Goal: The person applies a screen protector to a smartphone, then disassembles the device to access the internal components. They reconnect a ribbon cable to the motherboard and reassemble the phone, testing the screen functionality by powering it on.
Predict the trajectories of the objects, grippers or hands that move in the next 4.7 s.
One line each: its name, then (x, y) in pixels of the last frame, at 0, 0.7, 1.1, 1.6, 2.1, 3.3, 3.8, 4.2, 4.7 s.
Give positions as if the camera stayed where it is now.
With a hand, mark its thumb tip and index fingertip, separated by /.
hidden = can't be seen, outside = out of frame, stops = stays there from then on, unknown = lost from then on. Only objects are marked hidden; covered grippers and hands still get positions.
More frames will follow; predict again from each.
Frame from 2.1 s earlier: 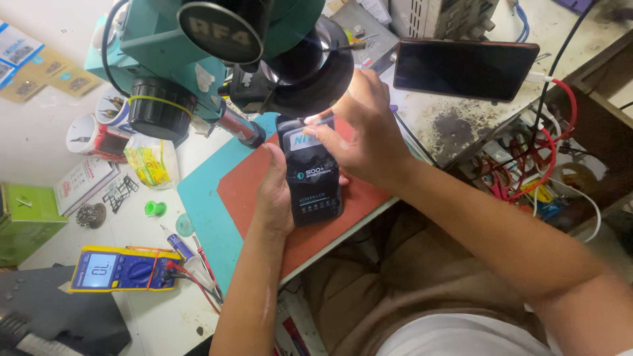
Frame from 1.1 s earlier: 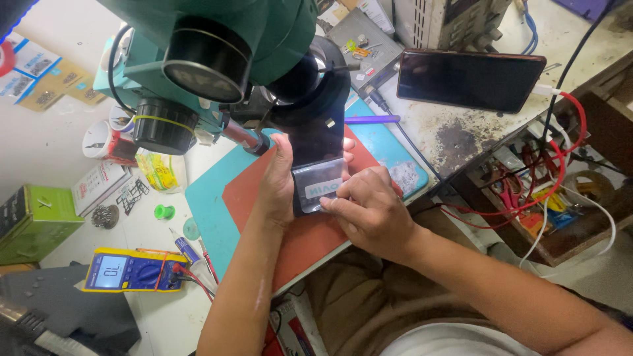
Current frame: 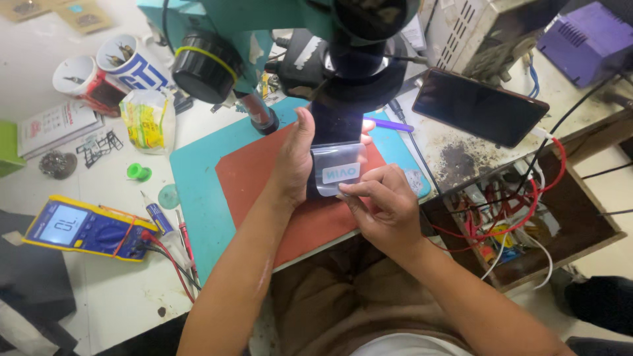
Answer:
black smartphone with open back: (336, 143) (324, 155) (309, 202) (314, 217) (316, 221) (308, 227) (311, 227) (318, 208) (345, 190)
clear NIVO screen protector film: (337, 170) (338, 177) (311, 191) hidden hidden hidden hidden hidden (341, 191)
left hand: (296, 106)/(355, 116) (289, 117)/(341, 121) (246, 198)/(306, 159) (238, 271)/(249, 181) (277, 239)/(273, 219) (285, 244)/(283, 235) (287, 247)/(286, 236) (283, 222)/(281, 204) (308, 175)/(307, 153)
right hand: (343, 195)/(345, 190) (345, 202)/(352, 184) (343, 231)/(345, 202) (352, 221)/(342, 214) (356, 229)/(343, 215) (321, 270)/(304, 205) (331, 255)/(300, 213) (346, 232)/(321, 191) (365, 205)/(344, 197)

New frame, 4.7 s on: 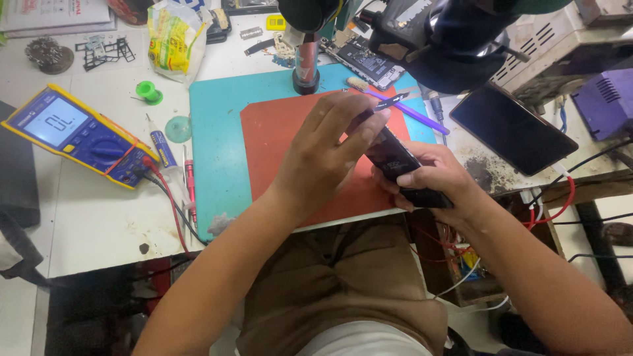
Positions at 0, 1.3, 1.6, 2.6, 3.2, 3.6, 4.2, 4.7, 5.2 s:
black smartphone with open back: (398, 161) (403, 148) (391, 156) (397, 173) (405, 169) (405, 167) (402, 168) (418, 137) (421, 145)
clear NIVO screen protector film: (394, 161) (387, 186) (385, 162) hidden (398, 168) (398, 167) (395, 167) (416, 135) (412, 141)
left hand: (364, 137)/(386, 109) (374, 214)/(368, 207) (377, 168)/(375, 142) (381, 167)/(393, 167) (385, 147)/(397, 144) (385, 144)/(395, 144) (383, 144)/(390, 145) (392, 138)/(386, 97) (387, 114)/(377, 105)
right hand: (412, 182)/(381, 171) (421, 167)/(390, 157) (401, 184)/(375, 160) (400, 200)/(367, 165) (406, 183)/(382, 172) (406, 180)/(380, 169) (404, 181)/(375, 164) (435, 155)/(398, 142) (442, 160)/(400, 137)

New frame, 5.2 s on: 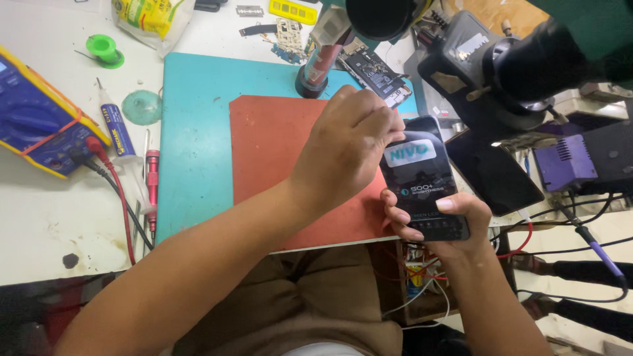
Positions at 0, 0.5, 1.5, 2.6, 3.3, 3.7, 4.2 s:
black smartphone with open back: (423, 180) (436, 175) (440, 177) (431, 173) (425, 180) (434, 169) (434, 169)
clear NIVO screen protector film: (421, 176) (431, 199) (437, 202) (431, 169) (422, 174) (432, 187) (432, 197)
left hand: (403, 143)/(397, 131) (403, 232)/(408, 219) (410, 238)/(417, 223) (399, 168)/(397, 108) (403, 142)/(404, 99) (404, 233)/(396, 217) (419, 250)/(408, 243)
right hand: (447, 202)/(399, 164) (464, 192)/(414, 176) (471, 200)/(426, 179) (466, 194)/(413, 163) (454, 201)/(403, 164) (464, 190)/(424, 174) (470, 188)/(411, 180)

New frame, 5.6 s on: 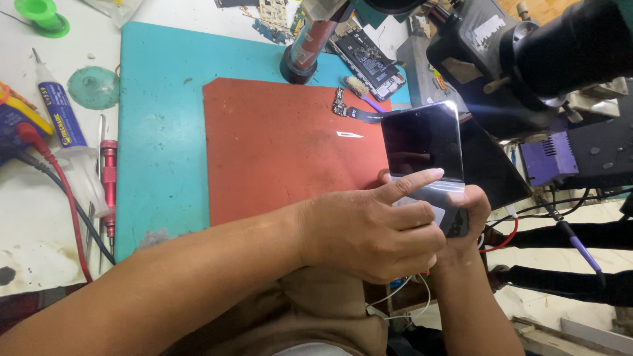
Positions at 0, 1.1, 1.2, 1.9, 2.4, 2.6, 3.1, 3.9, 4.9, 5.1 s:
black smartphone with open back: (425, 171) (423, 175) (424, 176) (421, 175) (422, 173) (423, 173) (424, 175) (421, 179) (333, 258) (333, 268)
clear NIVO screen protector film: (429, 205) (437, 206) (437, 208) (430, 201) (432, 204) (433, 204) (434, 208) (418, 178) hidden hidden
left hand: (420, 247)/(402, 247) (413, 246)/(397, 244) (418, 254)/(401, 245) (406, 237)/(398, 234) (413, 246)/(399, 243) (415, 247)/(400, 245) (416, 250)/(404, 246) (422, 200)/(402, 153) (331, 273)/(335, 240) (333, 284)/(341, 248)
right hand: (464, 191)/(418, 181) (460, 199)/(421, 194) (457, 198)/(407, 184) (454, 201)/(421, 182) (457, 194)/(423, 196) (458, 196)/(418, 192) (460, 196)/(407, 162) (448, 212)/(403, 171) (366, 244)/(381, 229) (360, 242)/(368, 234)

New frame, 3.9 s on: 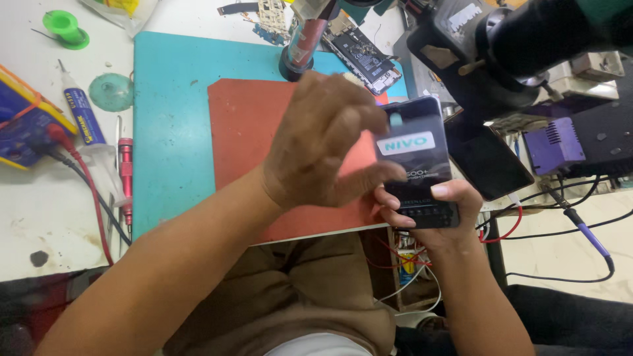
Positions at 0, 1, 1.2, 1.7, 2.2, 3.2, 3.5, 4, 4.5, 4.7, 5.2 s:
black smartphone with open back: (415, 164) (329, 242) (330, 251) (335, 257) (336, 253) (362, 242) (378, 196) (368, 156) (367, 157) stops
clear NIVO screen protector film: (412, 164) hidden hidden hidden hidden (357, 242) (376, 197) (366, 159) hidden hidden hidden
left hand: (402, 178)/(380, 136) (328, 256)/(332, 226) (330, 266)/(336, 233) (330, 275)/(334, 249) (331, 274)/(333, 255) (364, 230)/(344, 159) (362, 165)/(363, 149) (344, 146)/(341, 129) (349, 150)/(340, 131) (351, 153)/(341, 134) (351, 157)/(341, 138)
right hand: (444, 194)/(398, 159) (360, 227)/(371, 212) (354, 226)/(360, 217) (357, 239)/(367, 229) (361, 230)/(348, 216) (391, 300)/(367, 227) (423, 224)/(376, 185) (383, 171)/(386, 154) (380, 144)/(382, 157) (380, 145)/(388, 159) (377, 150)/(387, 161)

